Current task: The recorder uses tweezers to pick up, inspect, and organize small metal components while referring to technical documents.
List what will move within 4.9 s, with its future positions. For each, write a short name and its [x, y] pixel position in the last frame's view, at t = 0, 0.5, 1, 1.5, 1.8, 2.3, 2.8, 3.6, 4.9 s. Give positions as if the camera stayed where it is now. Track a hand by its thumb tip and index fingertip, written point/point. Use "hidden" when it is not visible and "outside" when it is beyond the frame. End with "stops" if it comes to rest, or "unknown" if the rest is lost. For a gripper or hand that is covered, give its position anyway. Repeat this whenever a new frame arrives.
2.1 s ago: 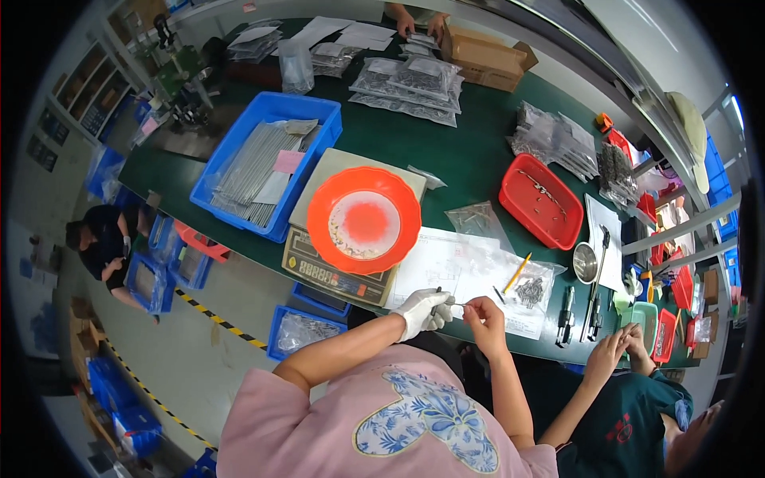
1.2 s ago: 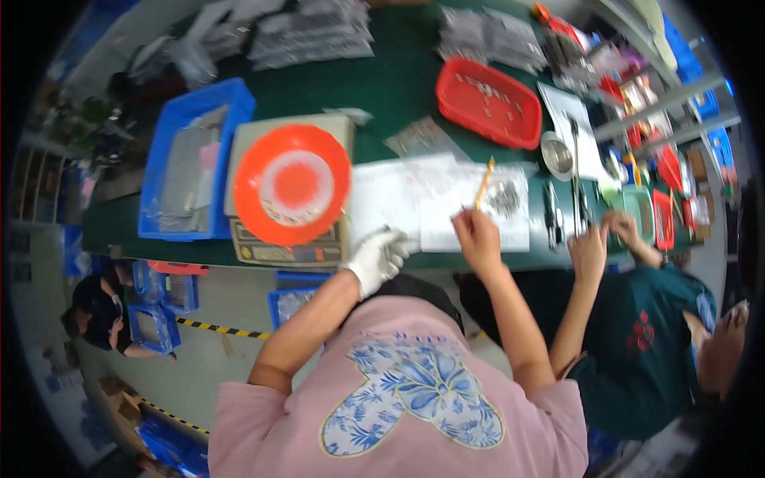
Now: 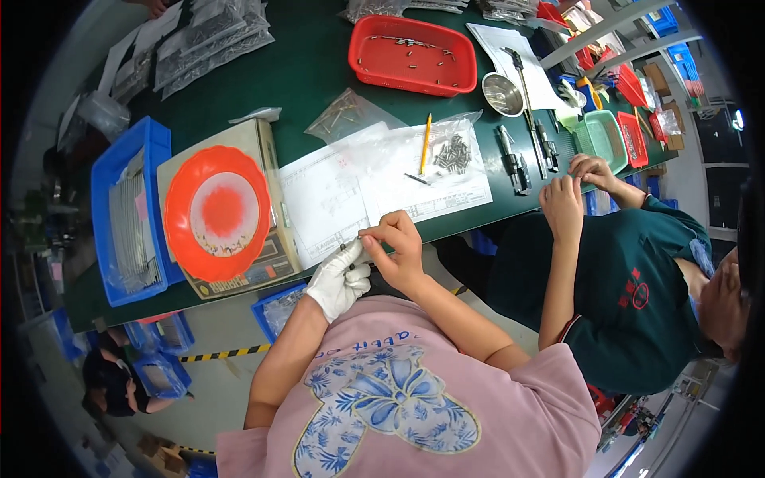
black-handled gauge pin: [417, 179] [414, 177] [371, 238] [365, 251] [366, 254] [366, 258] [371, 263] [363, 269] [361, 271]
dark metal cylinder: [343, 246] [316, 242] [312, 245] [317, 255] [317, 258] [315, 262] [320, 262] [321, 266] [325, 268]
left hand: [355, 239]/[362, 242] [333, 235]/[340, 237] [331, 242]/[337, 244] [342, 248]/[344, 250] [342, 250]/[344, 253] [341, 253]/[342, 257] [345, 256]/[345, 261] [347, 260]/[347, 266] [347, 266]/[349, 271]
right hand: [368, 238]/[367, 233] [417, 184]/[418, 181] [393, 235]/[391, 231] [384, 251]/[384, 248] [381, 255]/[391, 252] [377, 260]/[388, 255] [375, 266]/[385, 256] [374, 268]/[382, 262] [372, 270]/[380, 261]

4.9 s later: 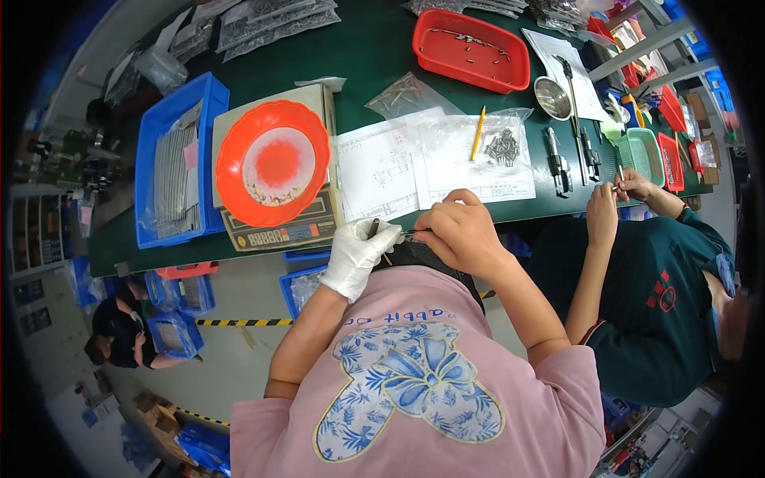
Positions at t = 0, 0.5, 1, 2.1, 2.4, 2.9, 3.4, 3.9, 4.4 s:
black-handled gauge pin: [410, 233] [413, 230] [411, 231] [412, 233] [424, 220] [425, 214] [426, 215] [415, 217] [411, 218]
dark metal cylinder: [373, 228] [376, 224] hidden hidden [386, 216] [386, 215] [391, 213] [390, 216] [384, 218]
thin silver rod: [387, 259] [390, 257] [397, 258] [398, 250] [398, 248] [402, 244] [404, 242] [403, 245] [396, 248]
left hand: [396, 228]/[396, 235] [398, 226]/[400, 234] [398, 220]/[402, 233] [397, 216]/[397, 228] [400, 210]/[403, 233] [400, 204]/[405, 224] [405, 207]/[409, 223] [404, 211]/[407, 230] [398, 212]/[403, 231]
right hand: [420, 235]/[429, 226] [424, 233]/[433, 227] [422, 236]/[426, 225] [420, 235]/[427, 231] [421, 226]/[424, 221] [422, 226]/[424, 213] [419, 226]/[423, 211] [421, 227]/[421, 215] [416, 230]/[417, 216]

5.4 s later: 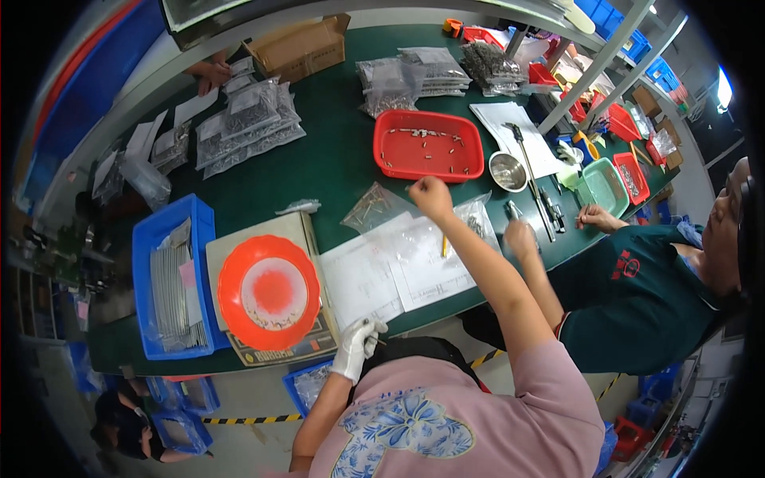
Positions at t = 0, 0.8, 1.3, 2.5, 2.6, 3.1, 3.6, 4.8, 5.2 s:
dark metal cylinder: hidden [364, 328] [357, 334] [354, 312] [353, 316] [355, 317] [362, 330] hidden hidden
thin silver rod: hidden [384, 341] [378, 345] [386, 318] [386, 320] [387, 323] [393, 328] [403, 320] [403, 320]
left hand: [370, 319]/[381, 328] [371, 335]/[379, 331] [365, 339]/[373, 336] [365, 315]/[375, 312] [366, 317]/[376, 316] [368, 320]/[377, 319] [375, 329]/[380, 327] [388, 328]/[395, 323] [376, 325]/[388, 317]
right hand: [413, 191]/[418, 191] [445, 272]/[449, 265] [455, 254]/[460, 253] [405, 314]/[403, 312] [408, 316]/[405, 313] [405, 320]/[405, 316] [403, 322]/[408, 325] [408, 320]/[411, 328] [409, 316]/[416, 328]

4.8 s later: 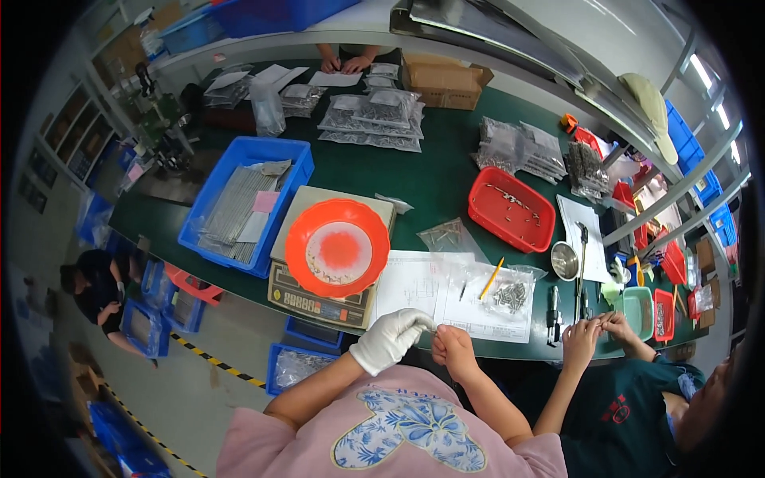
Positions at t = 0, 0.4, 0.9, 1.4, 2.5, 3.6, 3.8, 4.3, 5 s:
right hand: [438, 333]/[435, 341] [441, 328]/[440, 343] [449, 322]/[451, 341] [451, 323]/[454, 337] [452, 325]/[457, 338] [447, 327]/[452, 336] [446, 331]/[451, 339] [437, 334]/[445, 332] [437, 335]/[448, 333]

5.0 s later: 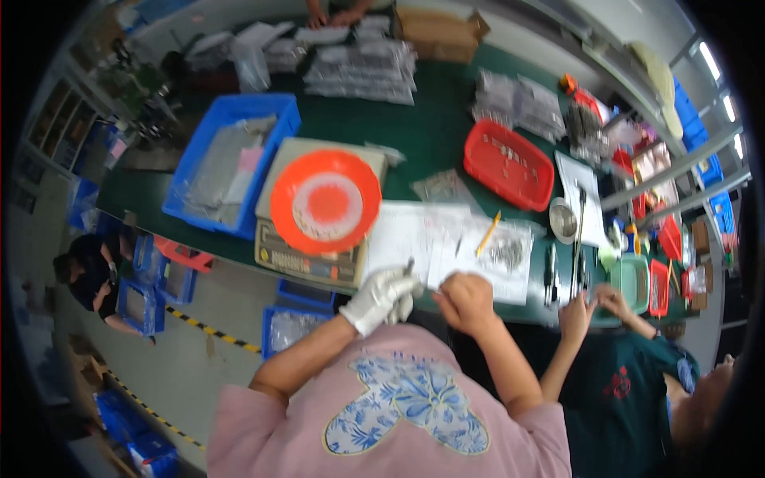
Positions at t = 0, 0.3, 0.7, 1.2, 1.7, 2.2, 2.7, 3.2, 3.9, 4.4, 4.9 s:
dark metal cylinder: [409, 266] [409, 271] [406, 276] [397, 266] [401, 268] [400, 271] hidden hidden [401, 264] [393, 263] [391, 261]
thin silver rod: [429, 289] [431, 291] [429, 296] [424, 289] [419, 291] [416, 276] [416, 286] [414, 277] [416, 283] [414, 280] [413, 277]
left hand: [414, 277]/[415, 293] [415, 281]/[416, 298] [414, 285]/[416, 302] [405, 276]/[408, 293] [404, 274]/[407, 292] [402, 277]/[415, 262] [405, 281]/[414, 272] [403, 260]/[413, 254] [411, 269]/[405, 292] [402, 266]/[400, 291] [401, 264]/[400, 289]
right hand: [434, 294]/[446, 292] [434, 300]/[445, 295] [434, 304]/[442, 303] [432, 293]/[439, 293] [428, 289]/[439, 291] [434, 279]/[441, 297] [433, 281]/[447, 301] [430, 283]/[436, 291] [429, 291]/[428, 290] [423, 287]/[424, 283] [424, 281]/[425, 278]

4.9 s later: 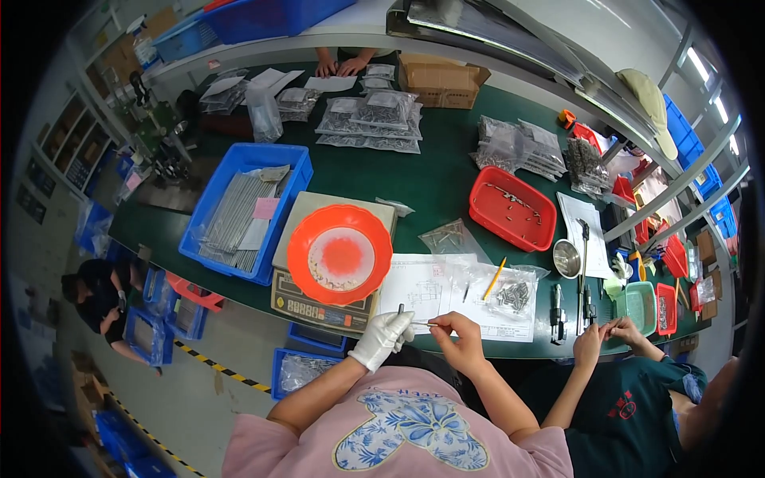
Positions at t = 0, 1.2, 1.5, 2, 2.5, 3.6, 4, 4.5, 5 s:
left hand: [410, 313]/[409, 335] [411, 311]/[411, 334] [410, 313]/[410, 335] [406, 312]/[407, 334] [405, 314]/[402, 336] [387, 312]/[387, 334] [376, 318]/[377, 339] stops
right hand: [432, 327]/[433, 325] [434, 330]/[433, 330] [432, 329]/[433, 330] [433, 326]/[431, 323] [431, 327]/[429, 328] [470, 306]/[477, 313] [482, 309]/[487, 318] [493, 313]/[496, 324] [532, 231]/[535, 240]

